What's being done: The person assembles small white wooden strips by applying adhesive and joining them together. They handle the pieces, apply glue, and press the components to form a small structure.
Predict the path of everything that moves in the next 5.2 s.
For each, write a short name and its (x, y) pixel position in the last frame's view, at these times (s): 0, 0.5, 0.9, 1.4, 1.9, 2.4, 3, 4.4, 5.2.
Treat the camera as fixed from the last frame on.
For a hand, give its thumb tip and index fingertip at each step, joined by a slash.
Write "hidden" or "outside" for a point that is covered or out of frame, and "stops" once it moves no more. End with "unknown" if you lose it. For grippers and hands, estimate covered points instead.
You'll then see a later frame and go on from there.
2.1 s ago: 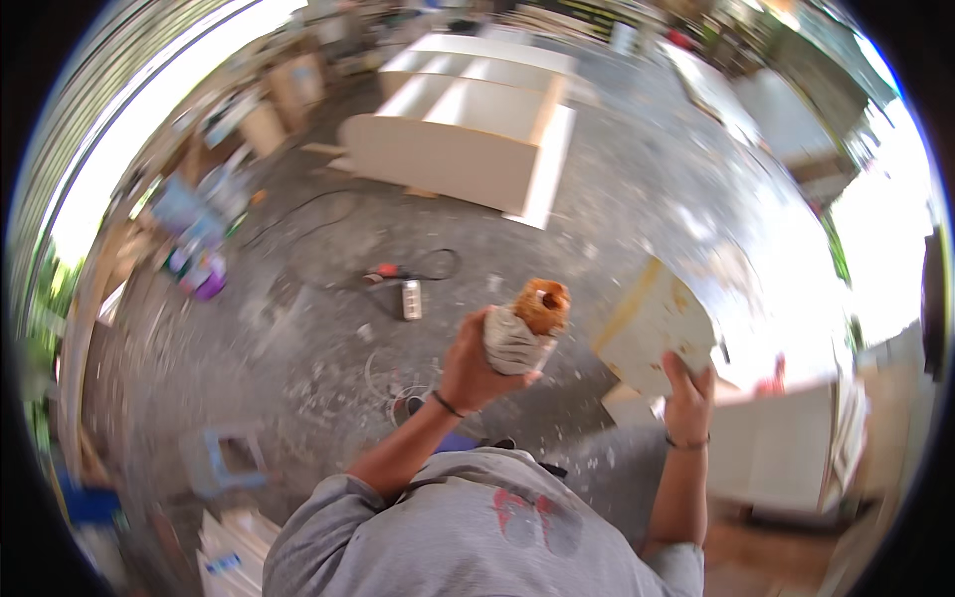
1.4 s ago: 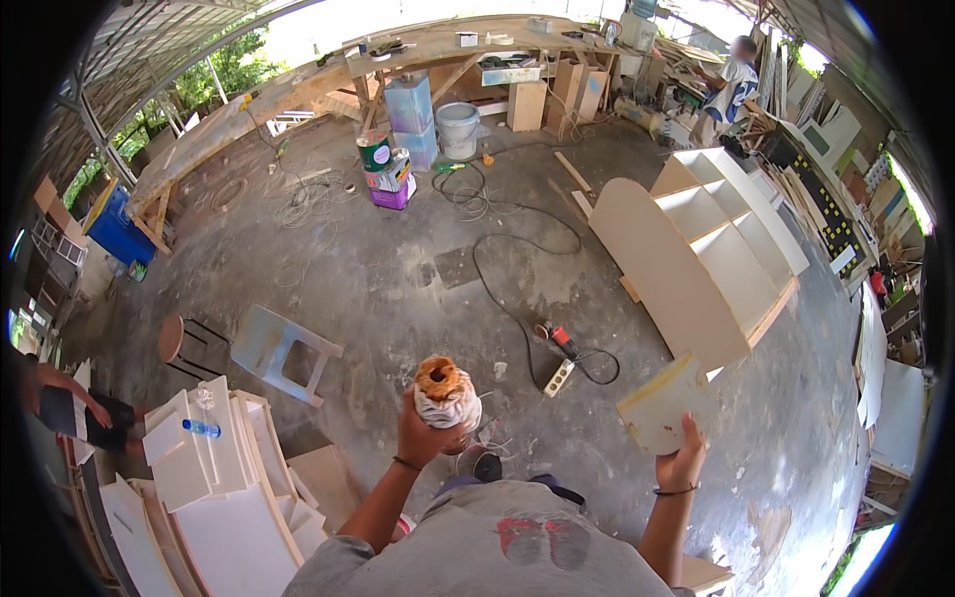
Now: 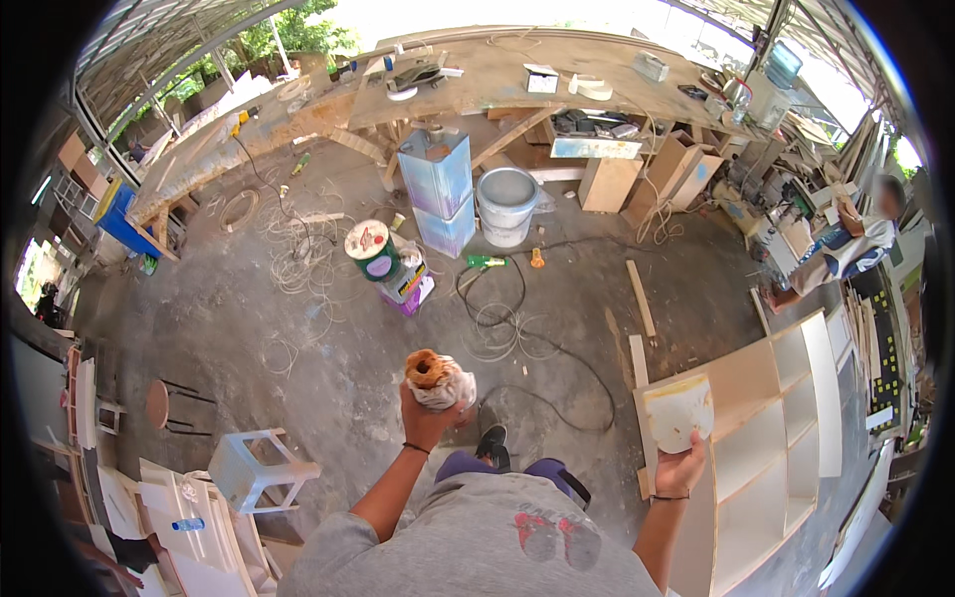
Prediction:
rag-wrapped glue bottle: (442, 385) (575, 224) (632, 138) (668, 90) (683, 80) (688, 87) stops
glue-stained rounded white spreader: (679, 412) (744, 244) (740, 145) (718, 93) (723, 70) (716, 38) (703, 34) (703, 93) (700, 103)
left hand: (462, 405)/(425, 375) (593, 240)/(564, 211) (644, 151)/(623, 129) (675, 98)/(661, 81) (689, 88)/(675, 72) (694, 96)/(681, 79) (663, 99)/(648, 87) (616, 159)/(601, 171) (620, 189)/(607, 204)
right hand: (697, 433)/(693, 416) (734, 321)/(732, 314) (740, 225)/(740, 223) (735, 162)/(734, 163) (738, 126)/(736, 127) (733, 90)/(730, 88) (723, 76)/(721, 74) (702, 128)/(702, 129) (701, 130)/(698, 134)

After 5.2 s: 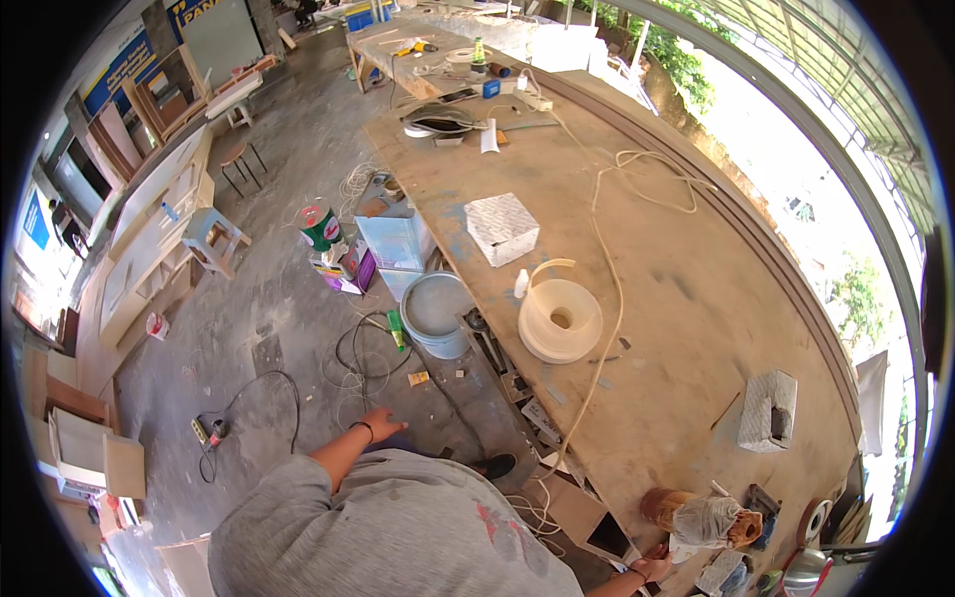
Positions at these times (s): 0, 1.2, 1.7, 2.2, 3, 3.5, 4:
left hand: (405, 427)/(390, 414) (303, 448)/(304, 457) (300, 405)/(297, 413) (296, 360)/(292, 368) (269, 361)/(267, 370) (259, 364)/(261, 366) (238, 296)/(241, 304)
right hand: (675, 552)/(671, 548) (460, 413)/(461, 412) (433, 394)/(436, 394) (445, 400)/(446, 401) (422, 351)/(422, 352) (356, 312)/(362, 310) (302, 242)/(305, 244)

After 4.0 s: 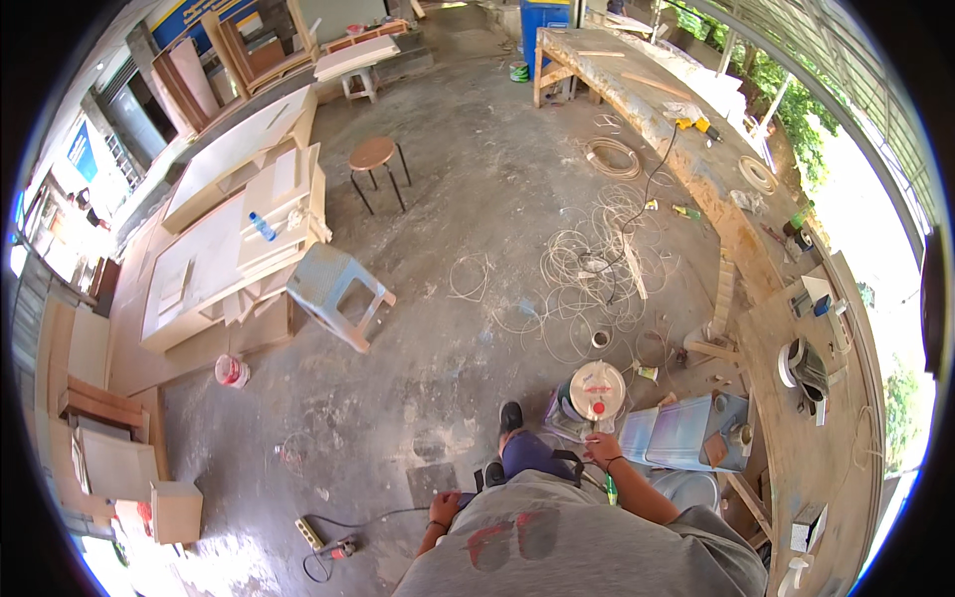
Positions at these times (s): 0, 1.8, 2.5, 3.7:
left hand: (458, 492)/(456, 496) (493, 161)/(489, 166) (458, 96)/(456, 97) (452, 43)/(452, 46)
right hand: (587, 446)/(585, 443) (592, 170)/(594, 172) (551, 106)/(549, 108) outside

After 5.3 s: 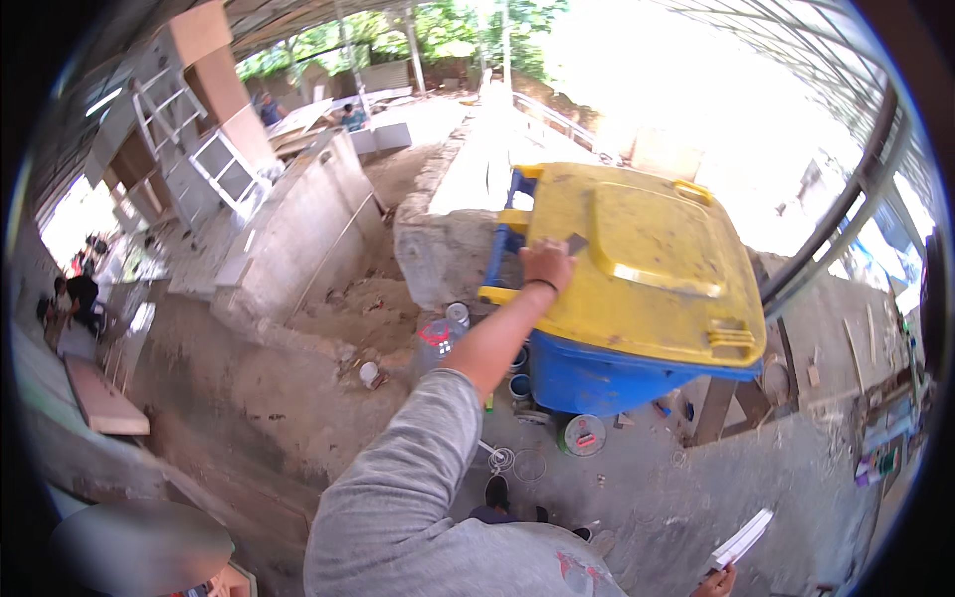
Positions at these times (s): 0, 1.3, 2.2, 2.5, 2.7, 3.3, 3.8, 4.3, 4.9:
bundle of white strips: (742, 539) (678, 548) (721, 582) (771, 583) (793, 561) (838, 542) hidden hidden (895, 460)
small glue-stained rectangular piece: (575, 243) (562, 247) (801, 484) (776, 551) (783, 543) (858, 487) hidden hidden (895, 465)
left hand: (573, 262)/(560, 248) (571, 255)/(559, 240) (813, 463)/(816, 476) (788, 543)/(786, 552) (796, 538)/(793, 542) (864, 482)/(862, 482) unknown
right hand: (727, 567)/(732, 560) (669, 573)/(667, 566) outside outside (779, 590)/(783, 584) (834, 553)/(834, 548) unknown

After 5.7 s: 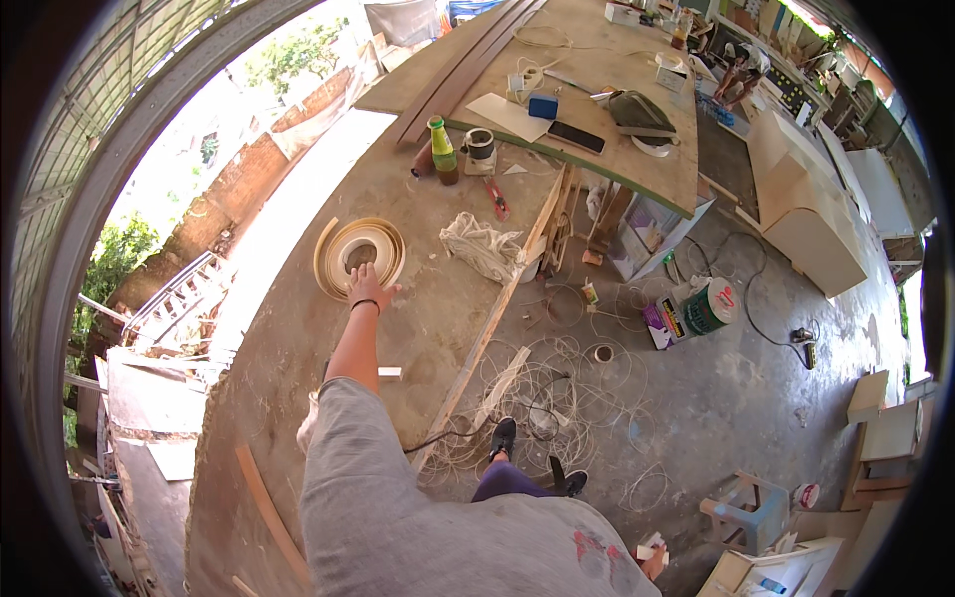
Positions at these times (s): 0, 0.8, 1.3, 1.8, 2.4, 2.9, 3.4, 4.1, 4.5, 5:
bundle of white strips: (651, 548) (660, 529) (736, 512) (752, 501) (821, 341) (808, 196) (774, 151) (740, 116) (730, 102) (713, 66)
small glue-stained rectangular piece: (652, 555) (655, 543) (724, 528) (746, 509) (818, 354) (817, 221) (787, 168) (753, 127) (742, 112) (732, 84)
loose roll of cream edge banding: (361, 257) (453, 256) (750, 350) (798, 328) (781, 258) (765, 206) (721, 117) (688, 107) (685, 108) (676, 108)
left hand: (392, 288)/(366, 266) (440, 224)/(424, 235) (743, 337)/(726, 326) (794, 328)/(783, 319) (771, 240)/(767, 244) (753, 198)/(749, 201) (718, 117)/(715, 119) (686, 88)/(663, 86) (681, 89)/(657, 88) (670, 90)/(661, 96)
right hand: (667, 542)/(653, 541) (667, 535)/(658, 533) (735, 520)/(726, 519) (757, 504)/(749, 501) (821, 344)/(814, 348) (815, 212)/(812, 216) (784, 160)/(781, 166) (749, 119)/(746, 125) (738, 105)/(736, 112) (728, 79)/(723, 79)

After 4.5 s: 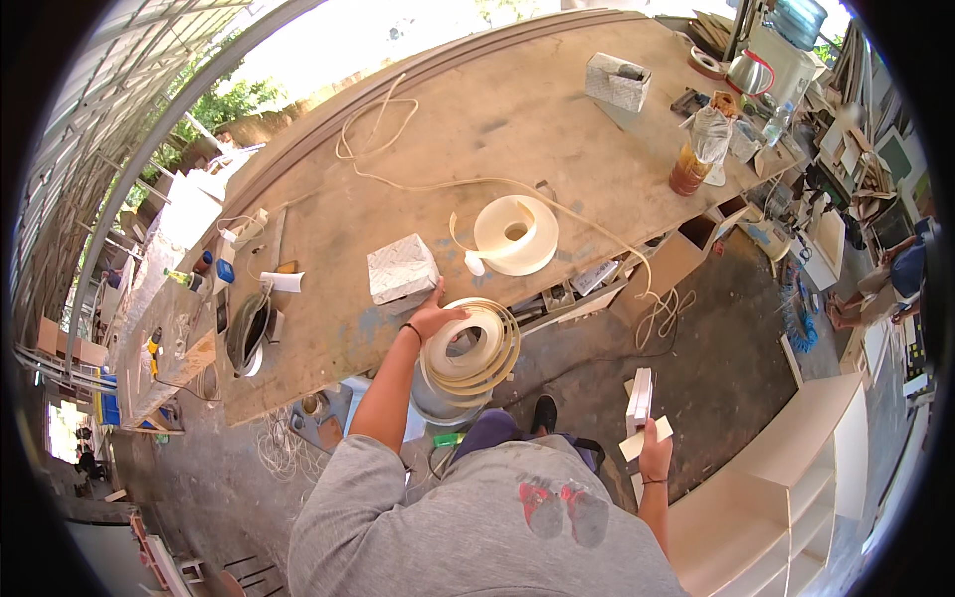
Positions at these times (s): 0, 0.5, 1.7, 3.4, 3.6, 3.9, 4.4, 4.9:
bundle of white strips: (640, 400) (631, 311) (575, 223) stops
small glue-stained rectangular piece: (645, 439) (631, 390) (614, 309) (582, 388) (610, 405) (650, 416) (675, 428) (695, 422)
loose roll of cream edge banding: (467, 346) (410, 341) (365, 303) (358, 273) stops
left hand: (465, 314)/(439, 283) (372, 315)/(376, 309) (308, 321)/(327, 312) (571, 380)/(570, 377) (593, 398)/(596, 394) (636, 416)/(635, 408) (658, 427)/(660, 424) (677, 416)/(683, 413)
right hand: (650, 421)/(641, 424) (632, 371)/(630, 358) (613, 284)/(611, 292) (596, 378)/(595, 381) (635, 392)/(625, 396) (665, 411)/(661, 412) (677, 441)/(681, 440) (697, 428)/(690, 437)

